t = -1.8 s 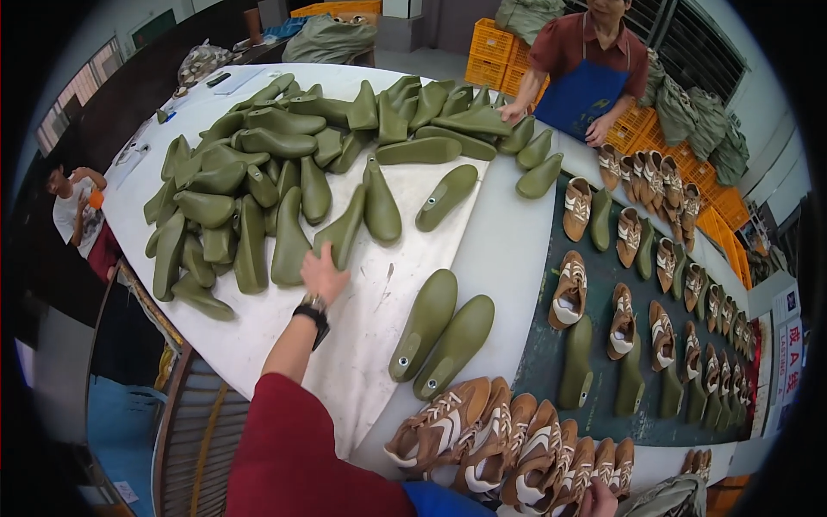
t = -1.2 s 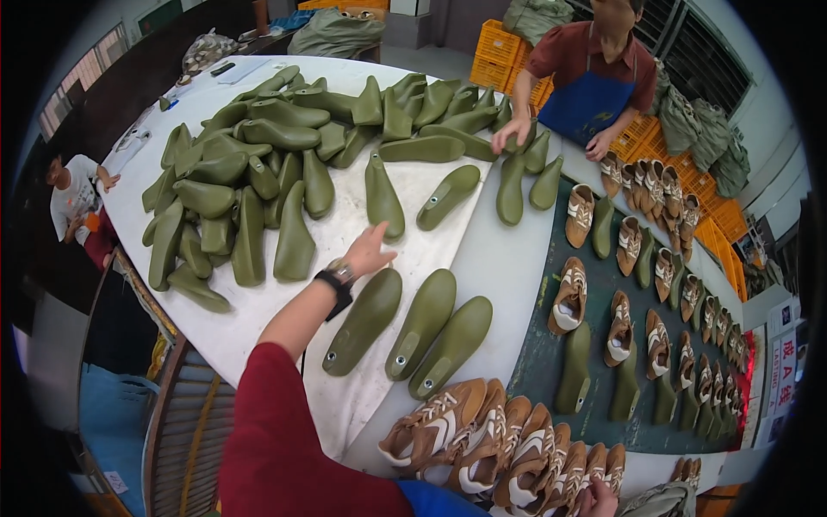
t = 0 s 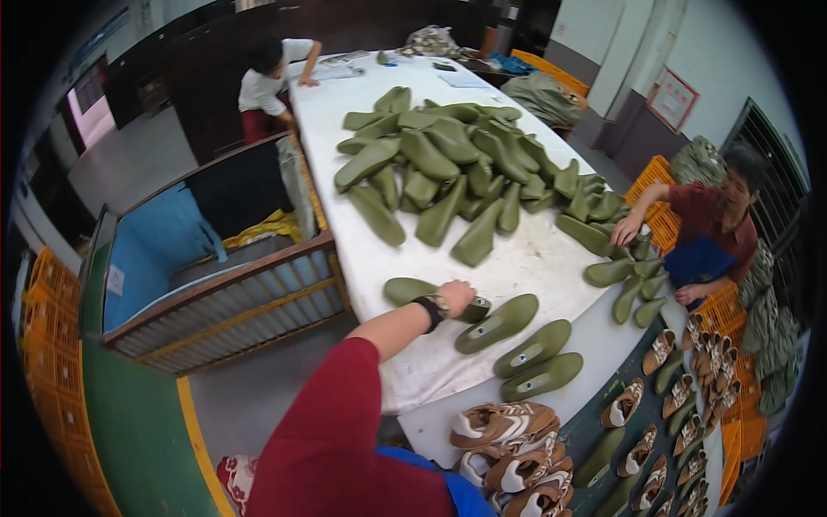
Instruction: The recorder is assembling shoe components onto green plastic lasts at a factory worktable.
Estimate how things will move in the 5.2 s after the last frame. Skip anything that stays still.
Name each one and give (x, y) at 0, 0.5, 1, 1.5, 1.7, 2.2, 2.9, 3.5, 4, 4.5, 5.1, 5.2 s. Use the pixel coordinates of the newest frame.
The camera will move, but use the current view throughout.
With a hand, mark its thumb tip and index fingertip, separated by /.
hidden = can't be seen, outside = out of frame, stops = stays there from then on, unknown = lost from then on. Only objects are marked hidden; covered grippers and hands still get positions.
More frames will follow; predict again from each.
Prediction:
green plastic shoe last: (433, 299) (450, 304) (475, 343) stops
left hand: (464, 303)/(467, 299) (437, 288)/(444, 289) (582, 472)/(596, 470) outside outside (401, 516)/(405, 516) (373, 491)/(384, 492) outside outside outside (509, 453)/(517, 440) (540, 481)/(552, 465)

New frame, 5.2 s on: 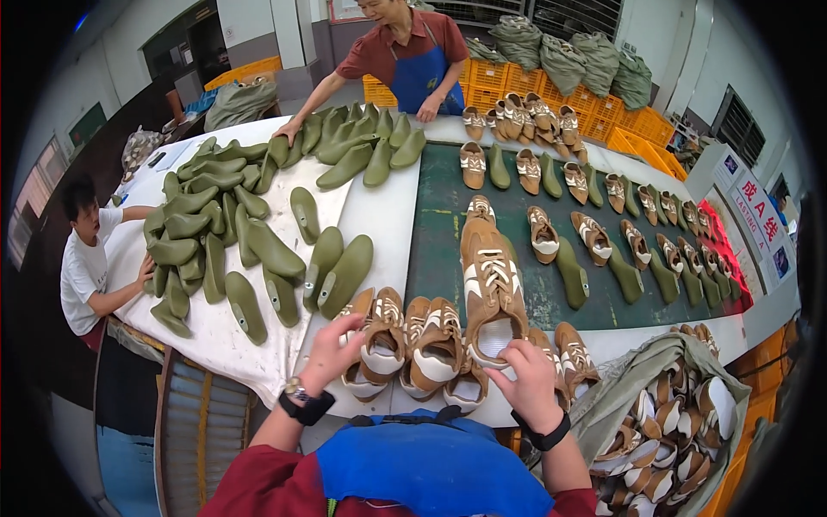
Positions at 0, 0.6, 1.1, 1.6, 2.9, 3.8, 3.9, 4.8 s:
green plastic shoe last: (345, 274) (345, 274) (391, 257) (429, 250) hidden (447, 260) stops
brown and white shoe upper: (491, 291) (529, 346) (516, 347) (532, 358) (471, 304) (405, 282) (413, 274) (426, 246)
brown and white shoe upper: hidden hidden hidden hidden (611, 442) (611, 442) (619, 454) (647, 492)
left hand: (364, 336)/(361, 318) (343, 292)/(333, 272) (379, 275)/(366, 263) (436, 267)/(433, 251) (434, 319)/(438, 289) (377, 297)/(380, 270) (384, 289)/(388, 263) (398, 253)/(408, 238)
right hand: (490, 371)/(504, 360) (515, 402)/(531, 392) (505, 402)/(520, 392) (506, 415)/(526, 408) (527, 501)/(534, 498) (571, 456)/(571, 450) (588, 468)/(591, 458) outside

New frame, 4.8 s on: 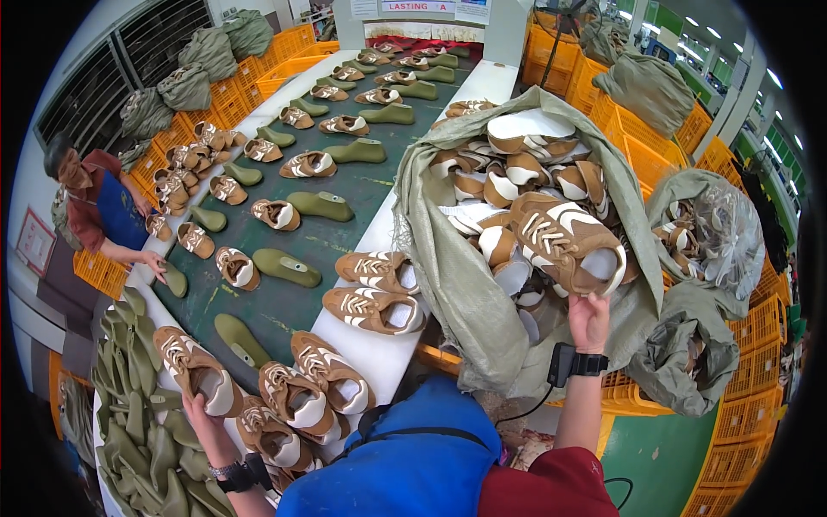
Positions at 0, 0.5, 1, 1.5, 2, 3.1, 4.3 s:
brown and white shoe upper: (196, 371) (203, 361) (219, 340) (224, 322) stops
brown and white shoe upper: (566, 243) (518, 255) (532, 243) (254, 350) (245, 395) (179, 400) (113, 240)
left hand: (197, 397)/(190, 378) (203, 368)/(190, 370) (224, 351)/(212, 347) (253, 389)/(249, 358) (271, 431)/(237, 428) (170, 422)/(171, 416) (413, 392)/(423, 363)
right hand: (591, 293)/(602, 267) (538, 299)/(531, 294) (563, 283)/(558, 277) (317, 405)/(303, 359) (305, 433)/(275, 410) (282, 394)/(267, 372) (557, 202)/(562, 178)

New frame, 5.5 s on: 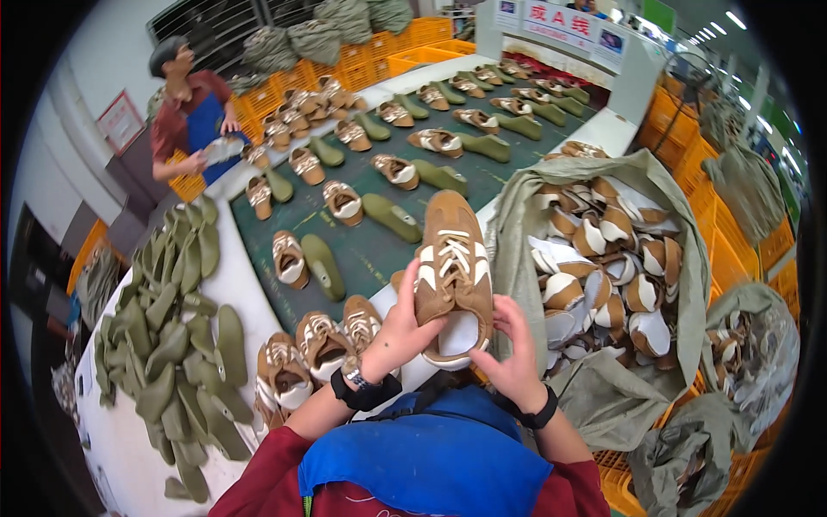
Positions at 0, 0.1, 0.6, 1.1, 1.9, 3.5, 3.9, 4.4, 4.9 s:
brown and white shoe upper: (452, 278) (422, 285) (338, 313) (318, 320) (399, 322) stops
brown and white shoe upper: hidden hidden hidden hidden hidden (562, 206) (400, 300) (314, 297) (215, 285)
left hand: (444, 318)/(417, 262) (414, 328)/(384, 277) (344, 344)/(325, 315) (328, 353)/(329, 348) (322, 374)/(313, 353) (366, 357)/(360, 341) (389, 313)/(394, 278) (350, 348)/(318, 304) (205, 299)/(200, 303)
right hand: (469, 350)/(495, 309) (447, 330)/(462, 291) (376, 331)/(371, 313) (359, 340)/(354, 323) (426, 323)/(419, 308) (573, 222)/(568, 209) (437, 311)/(447, 276) (363, 314)/(353, 274) (499, 305)/(500, 280)

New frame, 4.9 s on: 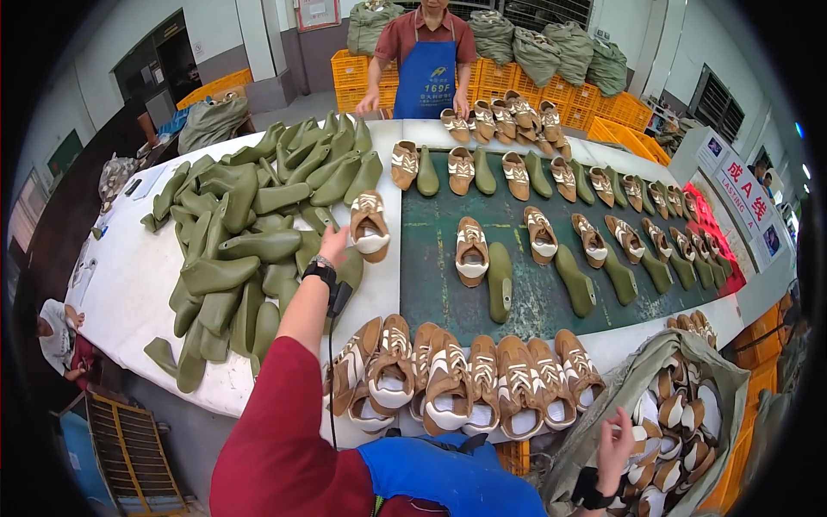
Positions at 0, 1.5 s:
brown and white shoe upper: (370, 225) (495, 266)
left hand: (346, 228)/(333, 225) (536, 423)/(547, 408)
right hand: (606, 427)/(619, 409) (625, 459)/(645, 459)

